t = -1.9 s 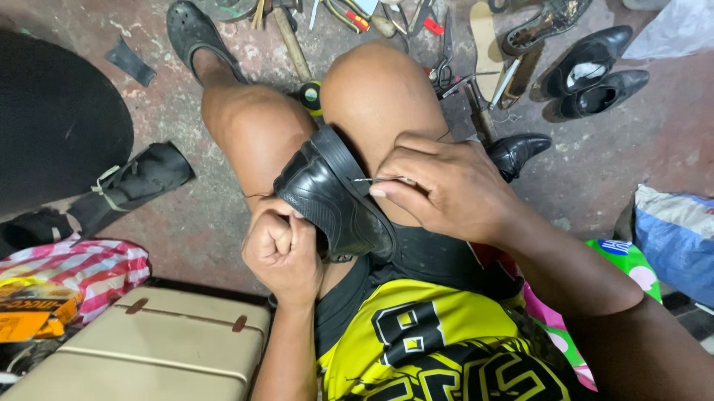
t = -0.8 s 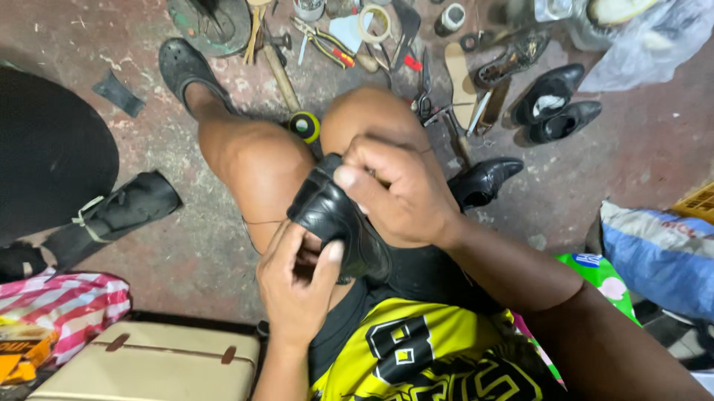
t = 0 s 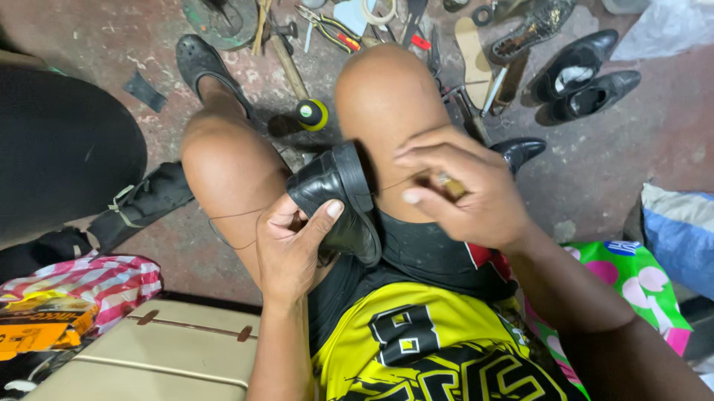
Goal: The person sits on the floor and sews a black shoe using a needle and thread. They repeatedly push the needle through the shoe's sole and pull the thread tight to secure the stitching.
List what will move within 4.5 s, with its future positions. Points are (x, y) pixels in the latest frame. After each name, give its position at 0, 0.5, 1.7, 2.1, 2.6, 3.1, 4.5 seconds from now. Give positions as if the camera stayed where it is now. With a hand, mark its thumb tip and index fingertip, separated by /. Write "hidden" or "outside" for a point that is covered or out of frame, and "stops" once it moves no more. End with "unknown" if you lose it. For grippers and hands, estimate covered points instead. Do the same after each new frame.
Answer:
black leather shoe: (340, 203) (328, 196) (321, 191) (321, 195) (314, 191) (302, 183) (321, 209)
stitching awl: (444, 183) (390, 180) (365, 178) (363, 177) (361, 181) (347, 186) (391, 163)
black thread: (396, 183) (230, 221) (230, 221) (230, 221) (230, 221) (230, 221) (260, 238)
left hand: (337, 207)/(334, 190) (326, 191)/(321, 173) (341, 201)/(335, 187) (342, 198)/(338, 190) (343, 207)/(332, 192) (344, 208)/(332, 189) (176, 260)/(164, 254)
right hand: (414, 186)/(409, 162) (398, 185)/(378, 165) (398, 205)/(369, 175) (390, 190)/(375, 179) (368, 185)/(387, 176) (367, 196)/(359, 180) (386, 174)/(392, 160)

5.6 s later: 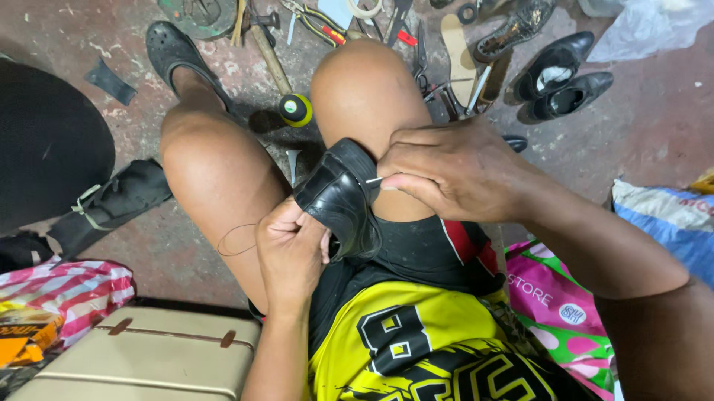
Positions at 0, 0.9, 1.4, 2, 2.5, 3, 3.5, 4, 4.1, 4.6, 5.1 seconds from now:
black leather shoe: (340, 200) (339, 196) (330, 198) (334, 178) (334, 178) (333, 172) (330, 178) (339, 183) (337, 188) (321, 205) (313, 196)
stitching awl: (388, 178) (379, 175) (391, 163) (409, 179) (382, 193) (368, 197) (369, 200) (370, 202) (369, 191) (363, 182) (363, 170)
black thread: (232, 239) (230, 223) (234, 228) (379, 177) (339, 197) (332, 204) (392, 156) (367, 209) (366, 179) (348, 201) (265, 226)
left hand: (328, 206)/(331, 216) (325, 204)/(331, 210) (325, 206)/(328, 210) (345, 209)/(326, 195) (295, 207)/(281, 181) (362, 214)/(322, 140) (377, 218)/(307, 137) (359, 212)/(304, 139) (309, 217)/(283, 174) (300, 219)/(294, 226) (195, 246)/(195, 249)
right hand: (390, 185)/(389, 171) (399, 187)/(392, 172) (370, 189)/(426, 149) (393, 196)/(444, 173) (374, 202)/(377, 178) (353, 205)/(349, 187) (610, 27)/(613, 21) (391, 185)/(371, 152) (390, 181)/(365, 144) (333, 223)/(320, 154) (322, 205)/(323, 145)

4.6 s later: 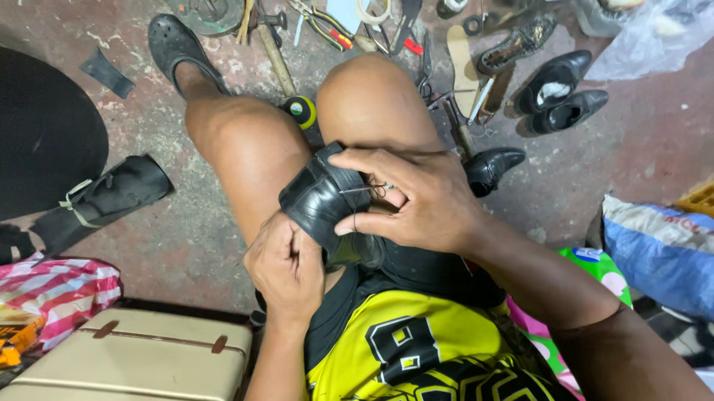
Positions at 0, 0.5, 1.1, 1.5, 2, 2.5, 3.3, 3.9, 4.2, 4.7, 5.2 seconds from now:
black leather shoe: (332, 208) (325, 199) (329, 204) (327, 203) (332, 208) (319, 209) (337, 218) (359, 212) (347, 213) (335, 222) (324, 206)
stitching awl: (379, 187) (378, 174) (409, 195) (392, 186) (424, 189) (333, 218) (431, 186) (511, 212) (430, 215) (425, 209) (416, 176)
black thread: (363, 206) (270, 226) (382, 179) (372, 192) (391, 217) (428, 160) (397, 239) (441, 217) (431, 212) (412, 202) (381, 226)
left hand: (308, 222)/(302, 229) (193, 245)/(193, 248) (297, 212)/(277, 223) (279, 207)/(276, 234) (302, 216)/(293, 218) (317, 221)/(305, 237) (333, 212)/(329, 204) (363, 234)/(361, 211) (352, 233)/(354, 213) (313, 219)/(329, 205) (299, 191)/(314, 178)
right hand: (345, 228)/(337, 157) (333, 208)/(338, 147) (375, 230)/(368, 132) (348, 219)/(368, 173) (389, 193)/(402, 194) (304, 215)/(328, 209) (423, 150)/(417, 167) (458, 226)/(461, 177) (384, 232)/(371, 180) (399, 215)/(367, 179) (426, 185)/(403, 167)

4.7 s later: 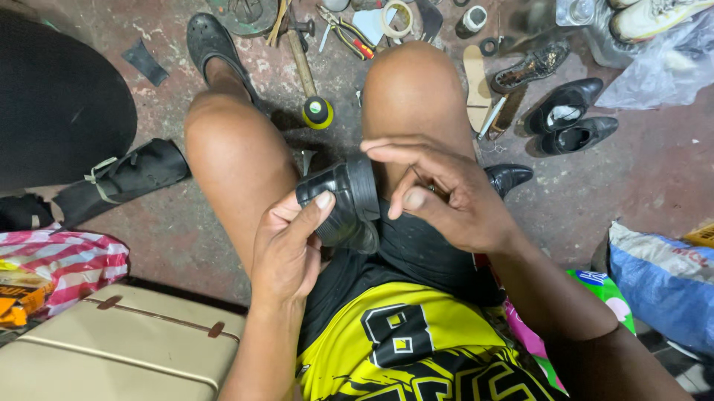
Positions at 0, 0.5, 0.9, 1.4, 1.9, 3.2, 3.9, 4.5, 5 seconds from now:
black leather shoe: (344, 203) (335, 188) (337, 188) (337, 181) (341, 179) (343, 181) (344, 186) (346, 183) (345, 179)
stitching awl: (430, 187) (422, 162) (382, 181) (380, 182) (380, 176) (391, 179) (382, 191) (382, 186) (385, 181)
black thread: (418, 178) (391, 201) stops
left hand: (323, 199)/(339, 188) (312, 172)/(327, 162) (321, 180)/(332, 169) (323, 185)/(333, 171) (325, 183)/(334, 170) (356, 198)/(353, 195) (361, 210)/(357, 193) (359, 210)/(356, 197) (351, 210)/(348, 197)
right hand: (406, 192)/(378, 157) (431, 171)/(410, 153) (403, 193)/(380, 170) (403, 201)/(379, 174) (406, 207)/(383, 172) (402, 185)/(399, 170) (389, 195)/(396, 183) (382, 192)/(401, 184) (389, 190)/(403, 178)

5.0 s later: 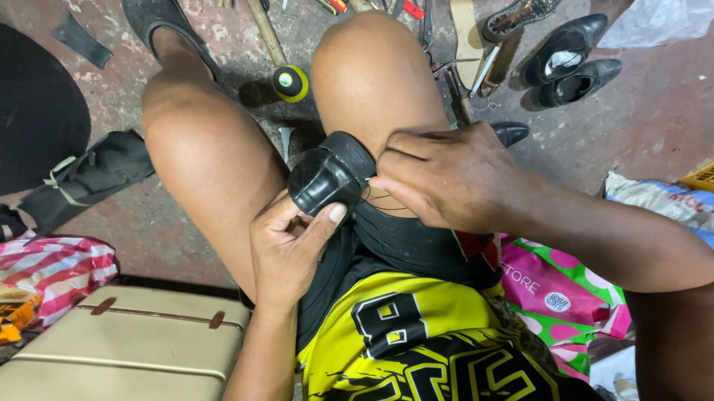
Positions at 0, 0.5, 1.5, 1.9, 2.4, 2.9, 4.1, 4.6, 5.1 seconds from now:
black leather shoe: (331, 176) (357, 176) (349, 176) (336, 177) (329, 180) stops
stitching awl: (374, 179) (455, 157) (419, 170) (385, 177) (377, 180) (381, 180) (371, 179) (401, 166) (418, 186)
black thread: (383, 203) (217, 242) (409, 197) (399, 197) (392, 200) (393, 200) (383, 204) (390, 196) (390, 194)
left hand: (339, 209)/(336, 195) (107, 270)/(121, 271) (332, 198)/(338, 213) (329, 198)/(323, 213) (325, 202)/(323, 209) (326, 202)/(326, 208) (331, 201)/(326, 219) (327, 201)/(328, 205) (311, 225)/(287, 205)
right hand: (379, 189)/(394, 175) (425, 165)/(439, 159) (411, 176)/(412, 168) (416, 185)/(397, 174) (418, 192)/(392, 179) (402, 191)/(393, 179) (368, 197)/(394, 175) (377, 190)/(433, 154) (406, 205)/(460, 177)

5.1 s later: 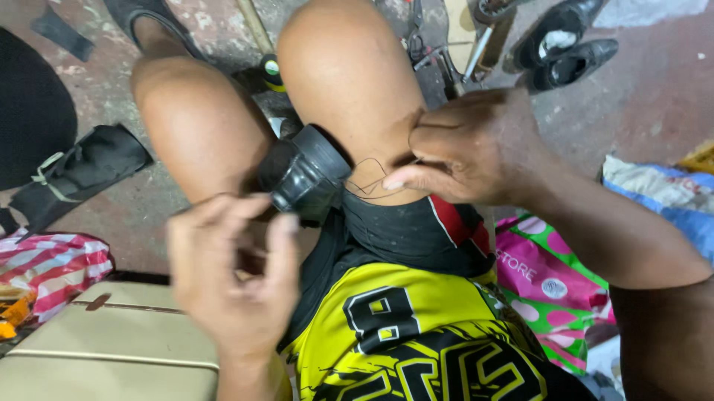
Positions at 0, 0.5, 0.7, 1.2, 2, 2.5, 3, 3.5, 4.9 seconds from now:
black leather shoe: (303, 173) (303, 173) (303, 173) (303, 173) (305, 174) (306, 177) (302, 186) (354, 144) (341, 185)
stitching awl: (402, 169) (362, 201) (399, 199) (449, 170) (443, 97) (422, 136) (397, 180) (461, 116) hidden
black thread: (368, 178) (323, 184) (365, 184) (374, 164) (385, 145) (389, 169) (361, 176) hidden (149, 224)
left hand: (290, 215)/(262, 195) (297, 181)/(293, 180) (257, 171)/(248, 167) (258, 190)/(240, 138) (380, 216)/(294, 132) (376, 218)/(286, 131) (265, 218)/(244, 202) (404, 184)/(371, 149) (150, 222)/(58, 232)
right hand: (391, 190)/(444, 159) (359, 223)/(360, 170) (398, 183)/(403, 171) (411, 174)/(408, 132) (455, 95)/(467, 94) (551, 93)/(540, 32) (378, 199)/(345, 143) (418, 161)/(412, 84) (434, 119)/(429, 46)

